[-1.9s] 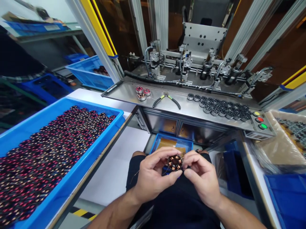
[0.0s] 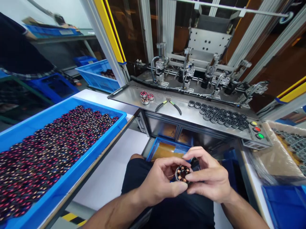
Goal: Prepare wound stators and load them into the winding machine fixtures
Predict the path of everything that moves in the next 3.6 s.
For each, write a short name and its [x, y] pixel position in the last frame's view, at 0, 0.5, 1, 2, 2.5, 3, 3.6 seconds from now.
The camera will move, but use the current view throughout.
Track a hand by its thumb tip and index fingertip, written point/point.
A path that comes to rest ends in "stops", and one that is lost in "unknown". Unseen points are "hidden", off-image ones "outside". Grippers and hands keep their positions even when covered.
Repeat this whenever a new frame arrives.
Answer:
copper-wound stator: [183, 174] [189, 173] [190, 168] [193, 172] stops
left hand: [189, 189]/[191, 168] [197, 187]/[194, 163] [195, 194]/[190, 153] [184, 175]/[193, 170] [196, 188]/[194, 168] [194, 184]/[197, 165] [189, 188]/[192, 165]
right hand: [188, 192]/[186, 180] [200, 180]/[199, 179] [202, 172]/[198, 174] [204, 175]/[201, 178] [203, 166]/[201, 178] [199, 164]/[197, 176] [201, 171]/[199, 175]

